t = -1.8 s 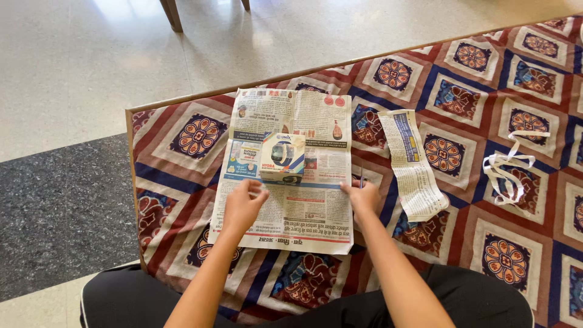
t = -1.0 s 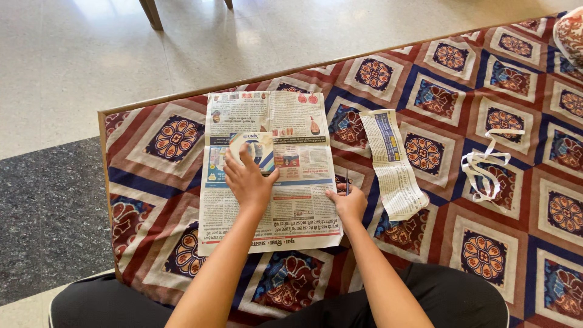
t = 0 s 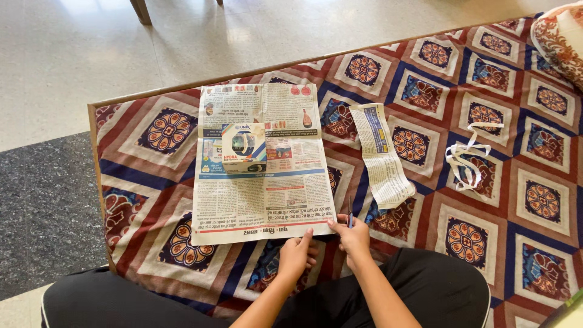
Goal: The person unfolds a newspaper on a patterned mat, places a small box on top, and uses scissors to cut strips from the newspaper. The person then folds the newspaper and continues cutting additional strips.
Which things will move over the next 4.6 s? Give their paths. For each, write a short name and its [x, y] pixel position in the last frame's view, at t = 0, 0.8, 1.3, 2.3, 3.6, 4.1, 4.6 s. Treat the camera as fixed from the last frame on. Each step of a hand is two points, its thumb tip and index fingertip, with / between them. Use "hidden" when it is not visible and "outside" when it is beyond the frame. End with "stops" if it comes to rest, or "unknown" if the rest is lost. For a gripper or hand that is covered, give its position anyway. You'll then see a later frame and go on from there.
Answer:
small blue-handled scissors: [350, 219] [338, 255] [328, 247] [324, 240] [323, 239] [323, 238] hidden
left hand: [311, 229]/[315, 245] [310, 226]/[308, 225] [313, 224]/[312, 225] stops
right hand: [329, 221]/[336, 217] [343, 241]/[329, 253] [331, 238]/[324, 254] [328, 231]/[319, 246] stops

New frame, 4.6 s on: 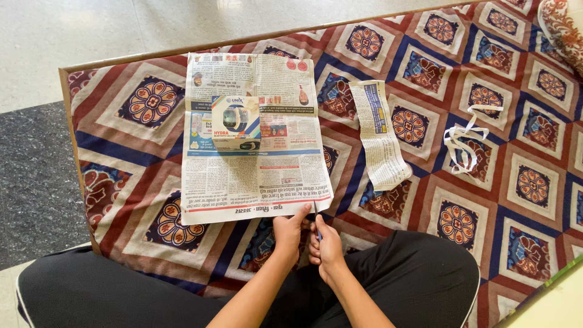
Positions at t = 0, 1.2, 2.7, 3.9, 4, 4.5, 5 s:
small blue-handled scissors: hidden [317, 222] [316, 214] [315, 204] stops

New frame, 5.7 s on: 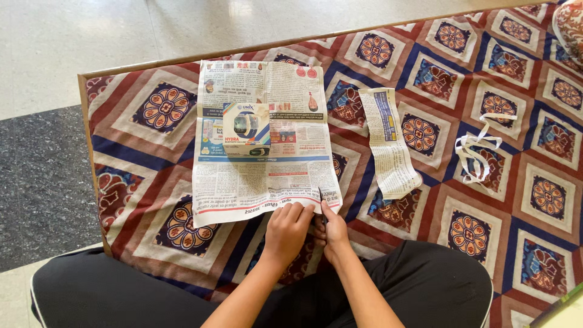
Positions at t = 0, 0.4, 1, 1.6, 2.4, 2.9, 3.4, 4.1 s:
small blue-handled scissors: [322, 206] [324, 222] [327, 222] [323, 202] [322, 195] [322, 196] [321, 188] [321, 183]
right hand: [326, 201]/[319, 218] [326, 206]/[315, 217] [330, 208]/[314, 218] [327, 194]/[318, 211] [327, 191]/[320, 211] [326, 191]/[317, 207] [325, 187]/[313, 197] [324, 181]/[311, 188]

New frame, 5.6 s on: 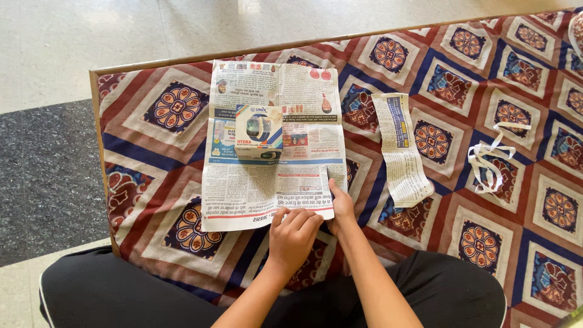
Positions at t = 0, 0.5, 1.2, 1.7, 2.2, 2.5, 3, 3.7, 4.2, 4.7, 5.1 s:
small blue-handled scissors: [329, 179] [330, 173] [329, 164] [330, 166] [331, 157] [330, 157] [331, 154] [330, 148] [331, 143] [330, 142] [329, 139]
right hand: [333, 179]/[318, 181] [332, 173]/[318, 176] [333, 165]/[318, 170] [332, 166]/[319, 171] [334, 158]/[320, 162] [333, 157]/[320, 163] [333, 155]/[320, 160] [332, 149]/[320, 155] [333, 144]/[320, 149] [332, 142]/[318, 148] [332, 139]/[317, 144]

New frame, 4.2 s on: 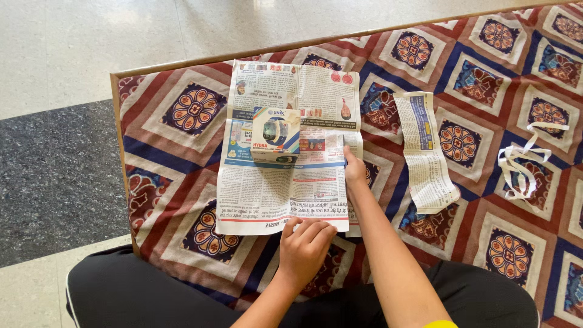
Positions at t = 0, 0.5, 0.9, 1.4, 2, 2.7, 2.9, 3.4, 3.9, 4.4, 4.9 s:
large newspaper sheet: [292, 149] [292, 150] [291, 150] [289, 151] [290, 149] [291, 149] [291, 151] [291, 150] [291, 151] [289, 155] [288, 163]
small blue-handled scissors: [344, 146] [344, 144] [343, 141] [342, 138] [341, 134] [342, 129] [342, 128] [342, 125] [345, 128] [365, 162] [372, 180]
left hand: [330, 231]/[331, 230] [330, 232]/[331, 231] [329, 232]/[330, 230] [327, 235]/[328, 232] [325, 235]/[325, 232] [325, 236]/[326, 232] [325, 237]/[326, 233] [325, 237]/[326, 233] [324, 238]/[325, 234] [318, 231]/[314, 229] [323, 246]/[319, 242]
right hand: [346, 146]/[333, 152] [345, 145]/[331, 150] [345, 142]/[331, 146] [343, 138]/[329, 142] [342, 133]/[328, 138] [343, 130]/[330, 132] [343, 127]/[331, 131] [344, 125]/[331, 129] [347, 126]/[337, 136] [348, 171]/[361, 176] [360, 187]/[365, 192]

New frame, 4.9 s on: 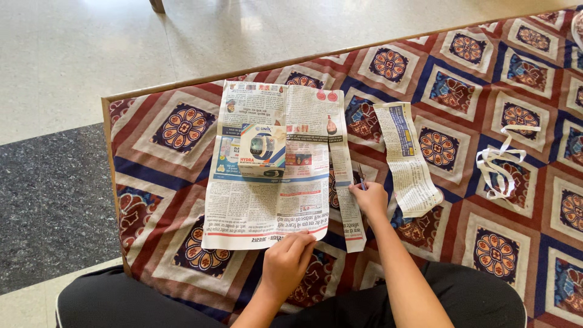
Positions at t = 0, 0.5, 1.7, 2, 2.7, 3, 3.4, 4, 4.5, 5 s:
large newspaper sheet: [279, 165] [283, 177] [287, 170] stops
small blue-handled scissors: [362, 179] [372, 183] [342, 154] [344, 156] [343, 145] [340, 136] [338, 132] [338, 133] [336, 126] [336, 127]
left hand: [313, 242]/[309, 239] [325, 255]/[322, 253] [284, 231]/[283, 225] [280, 231]/[279, 224] [287, 232]/[286, 229] [296, 238]/[291, 238] [302, 244]/[296, 245] [303, 246]/[300, 244] [307, 249]/[300, 248] [309, 248]/[302, 248]
right hand: [350, 186]/[355, 191] [360, 184]/[366, 190] [343, 150]/[338, 159] [348, 154]/[343, 164] [343, 140]/[340, 153] [341, 135]/[333, 141] [339, 133]/[330, 136] [339, 134]/[329, 135] [337, 126]/[327, 127] [338, 126]/[328, 128]

